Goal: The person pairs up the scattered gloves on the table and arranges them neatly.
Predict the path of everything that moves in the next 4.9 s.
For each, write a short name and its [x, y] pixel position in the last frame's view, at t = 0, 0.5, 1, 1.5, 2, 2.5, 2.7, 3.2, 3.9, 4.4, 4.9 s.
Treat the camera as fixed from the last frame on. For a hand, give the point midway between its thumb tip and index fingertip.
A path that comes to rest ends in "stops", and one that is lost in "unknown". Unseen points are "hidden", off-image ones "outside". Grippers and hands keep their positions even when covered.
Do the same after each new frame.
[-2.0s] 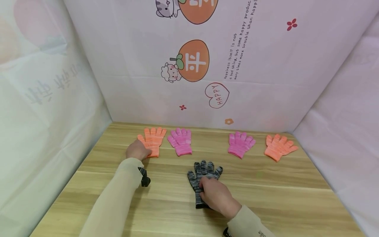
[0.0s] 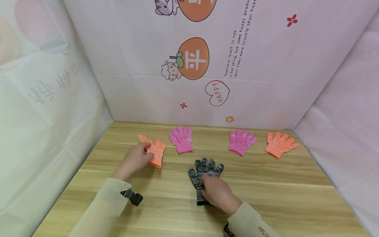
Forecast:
orange knit glove: [155, 153] [159, 159] [164, 164] [173, 168] [174, 173] stops
left hand: [154, 148] [159, 154] [164, 157] [173, 162] [174, 169] [172, 177] [172, 178] [170, 183] [174, 190] [178, 197] [178, 197]

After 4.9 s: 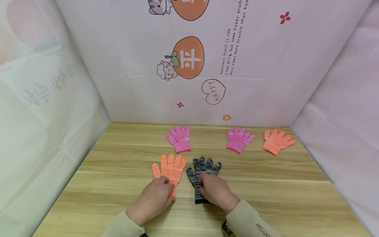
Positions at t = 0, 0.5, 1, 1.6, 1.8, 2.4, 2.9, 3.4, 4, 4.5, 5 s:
orange knit glove: [277, 141] [277, 141] [277, 141] [277, 141] [277, 141] [277, 141] [275, 140] [273, 144] [274, 148] [275, 150] [275, 151]
right hand: [203, 186] [203, 186] [218, 172] [251, 158] [260, 155] [275, 149] [277, 150] [277, 156] [281, 160] unknown

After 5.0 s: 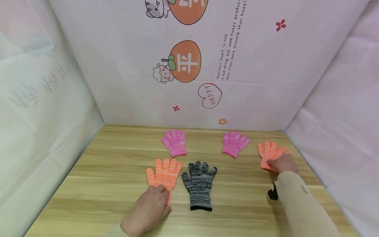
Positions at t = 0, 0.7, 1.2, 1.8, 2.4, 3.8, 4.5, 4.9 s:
orange knit glove: [271, 156] [269, 156] [269, 151] [252, 144] [225, 149] [175, 164] [162, 170] [158, 173]
left hand: [172, 205] [171, 205] [171, 203] [170, 202] [170, 202] [171, 174] [161, 174] [158, 177]
right hand: [279, 163] [281, 161] [280, 155] [264, 149] [237, 151] [190, 166] [176, 171] [173, 174]

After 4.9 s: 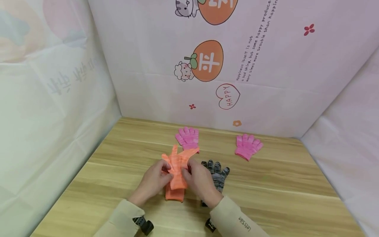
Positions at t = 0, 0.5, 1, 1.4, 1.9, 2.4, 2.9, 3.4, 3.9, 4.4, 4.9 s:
orange knit glove: [178, 168] [176, 173] stops
left hand: [174, 172] [173, 175] [173, 177] [173, 179] [173, 180] [172, 182] [177, 197] [175, 199] [175, 197] [169, 177] [166, 170]
right hand: [189, 171] [187, 176] [186, 180] [186, 181] [186, 182] [186, 182] [187, 182] [189, 181] [180, 197] stops

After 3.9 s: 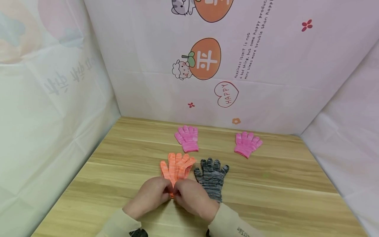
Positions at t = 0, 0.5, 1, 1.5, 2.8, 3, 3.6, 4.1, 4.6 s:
left hand: [174, 195] [168, 176] [165, 169] [169, 169] [179, 157] stops

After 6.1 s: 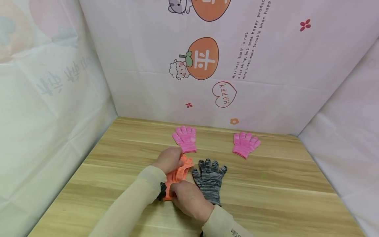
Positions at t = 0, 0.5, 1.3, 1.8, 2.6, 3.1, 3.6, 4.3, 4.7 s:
left hand: [186, 161] [179, 157] [180, 154] [191, 163] [184, 158] [186, 158] [195, 169] [193, 165] [181, 169]

